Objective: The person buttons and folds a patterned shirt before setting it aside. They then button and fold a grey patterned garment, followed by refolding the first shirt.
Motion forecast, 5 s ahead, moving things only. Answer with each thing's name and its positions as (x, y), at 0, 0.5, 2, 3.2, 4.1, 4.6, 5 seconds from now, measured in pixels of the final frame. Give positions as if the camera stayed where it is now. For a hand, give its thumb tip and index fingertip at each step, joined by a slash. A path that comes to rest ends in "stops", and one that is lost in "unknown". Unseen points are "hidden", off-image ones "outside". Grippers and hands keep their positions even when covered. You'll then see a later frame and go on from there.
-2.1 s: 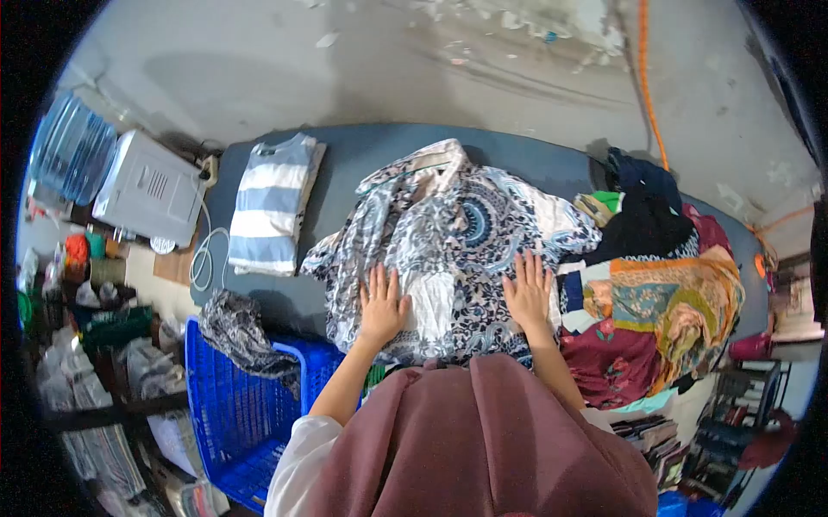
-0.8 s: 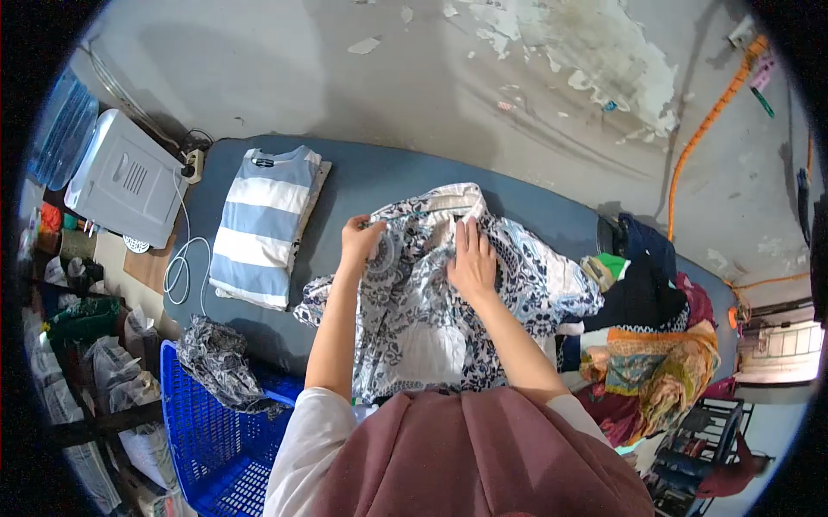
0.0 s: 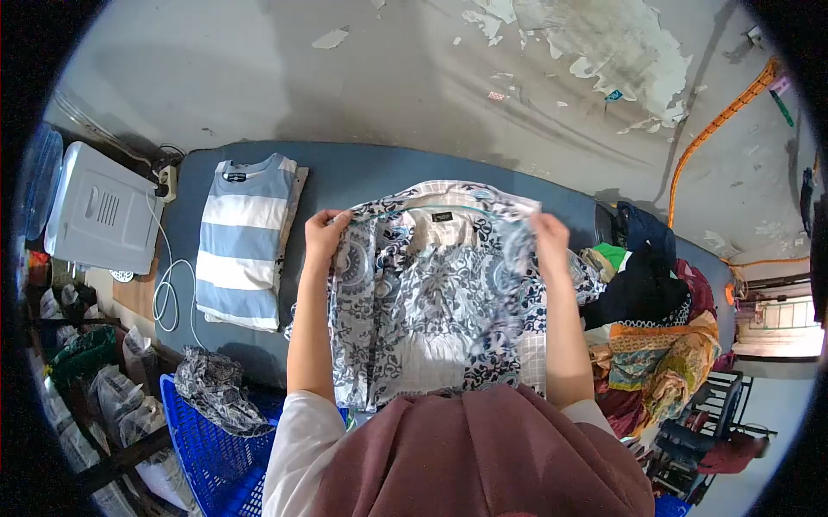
blue and white patterned shirt: (437, 304) (436, 307) (450, 318) stops
left hand: (346, 214)/(343, 217) (332, 224)/(327, 227) (456, 278)/(452, 278) (451, 275)/(448, 276) (457, 275)/(446, 279) (448, 275)/(442, 275) (448, 275)/(444, 273)
right hand: (533, 217)/(529, 219) (534, 233)/(533, 232) (467, 277)/(469, 279) (463, 277)/(461, 276) (465, 282)/(461, 275) stops

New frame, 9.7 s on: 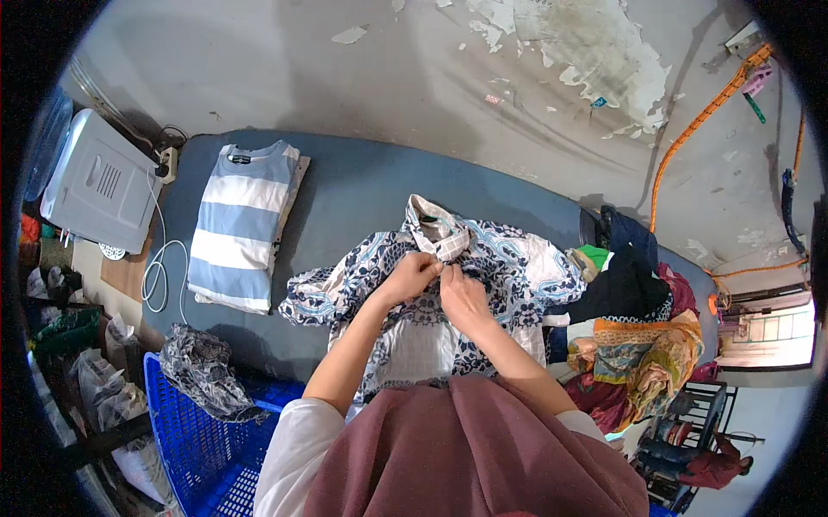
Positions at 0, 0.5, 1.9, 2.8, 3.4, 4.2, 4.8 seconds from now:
blue and white patterned shirt: (436, 304) (439, 305) (428, 317) (442, 316) (445, 322) stops
left hand: (440, 268)/(435, 273) (429, 254)/(430, 249) (366, 356)/(359, 350) (402, 384)/(395, 380) (433, 315)/(425, 310) (436, 314)/(431, 310) (443, 312)/(440, 311)
right hand: (449, 284)/(451, 278) (455, 258)/(462, 274) (464, 307)/(467, 302) (477, 311)/(476, 306) (463, 314)/(464, 314) (457, 311)/(457, 312) (458, 315)/(457, 315)

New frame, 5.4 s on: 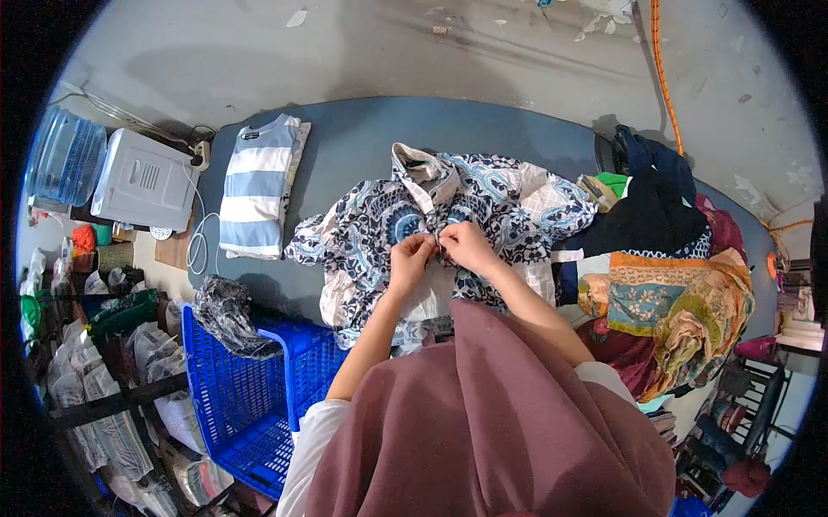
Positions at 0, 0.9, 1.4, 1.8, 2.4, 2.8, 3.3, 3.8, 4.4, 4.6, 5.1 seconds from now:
blue and white patterned shirt: (437, 248) (440, 242) (438, 232) (443, 230) (402, 274) (355, 369) (264, 369) (393, 224) (394, 234) (393, 232) (385, 225)
left hand: (431, 240)/(435, 241) (426, 239)/(423, 227) (407, 167)/(404, 185) (436, 147)/(427, 158) (342, 159)/(356, 174) (234, 263)/(255, 270) (95, 458)/(90, 413) (352, 169)/(327, 124) (320, 298)/(309, 292) (347, 312)/(342, 306) (376, 242)/(381, 234)
right hand: (442, 238)/(443, 243) (442, 239)/(443, 241) (454, 167)/(465, 197) (468, 185)/(470, 185) (414, 258)/(409, 244) (440, 268)/(434, 233) (372, 323)/(352, 275) (491, 149)/(515, 120) (414, 277)/(439, 265) (427, 259)/(436, 246) (402, 252)/(418, 246)

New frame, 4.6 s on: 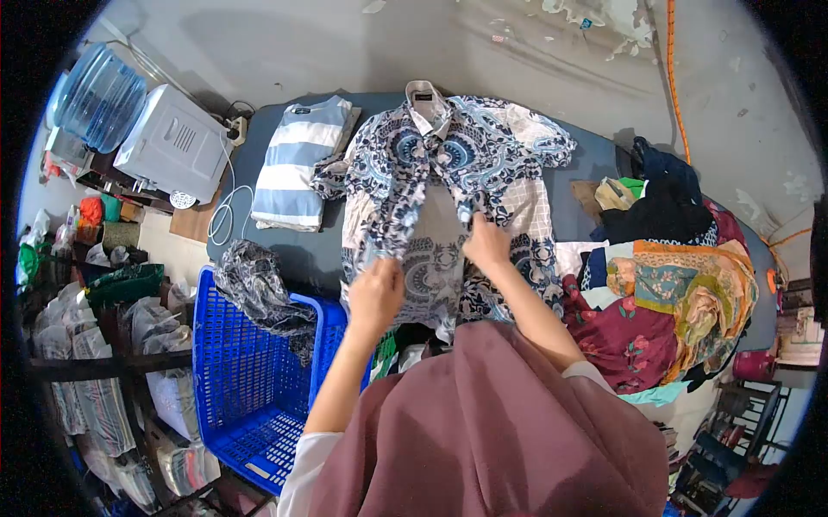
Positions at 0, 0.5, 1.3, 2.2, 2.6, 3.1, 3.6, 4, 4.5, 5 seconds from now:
blue and white patterned shirt: (446, 203) (438, 198) (438, 182) (436, 184) (437, 183) (430, 184) (435, 195) stops
left hand: (398, 273)/(394, 266) (429, 212)/(433, 206) (433, 186)/(433, 187) (430, 185)/(427, 190) (430, 185)/(428, 179) (425, 186)/(421, 175) (425, 235)/(419, 224) (429, 223)/(427, 223) stops
right hand: (471, 236)/(479, 225) (451, 225)/(465, 222) (442, 188)/(443, 189) (436, 188)/(438, 189) (441, 178)/(443, 175) (441, 131)/(443, 128) (451, 222)/(457, 222) (442, 219)/(447, 217) (438, 221)/(440, 220) (436, 224)/(438, 227)

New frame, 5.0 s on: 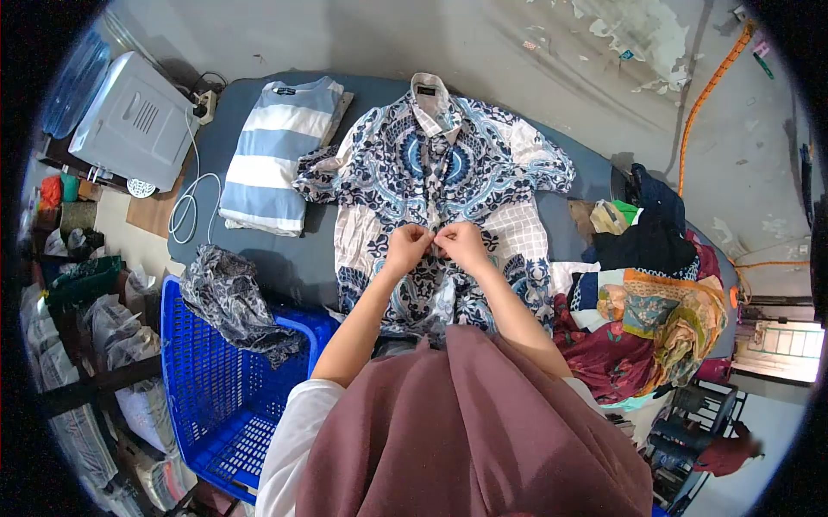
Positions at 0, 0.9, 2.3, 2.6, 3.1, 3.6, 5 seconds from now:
blue and white patterned shirt: (435, 208) (442, 224) (437, 225) (440, 224) (444, 242) (443, 255) (436, 250)
left hand: (432, 233)/(430, 238) (429, 288)/(424, 280) (432, 279)/(429, 283) (428, 278)/(424, 273) (379, 288)/(372, 273) (399, 357)/(398, 345) (431, 324)/(433, 322)
right hand: (437, 239)/(437, 242) (477, 276)/(474, 275) (436, 287)/(439, 286) (436, 286)/(437, 283) (496, 309)/(510, 293) (492, 350)/(497, 334) (442, 330)/(443, 332)

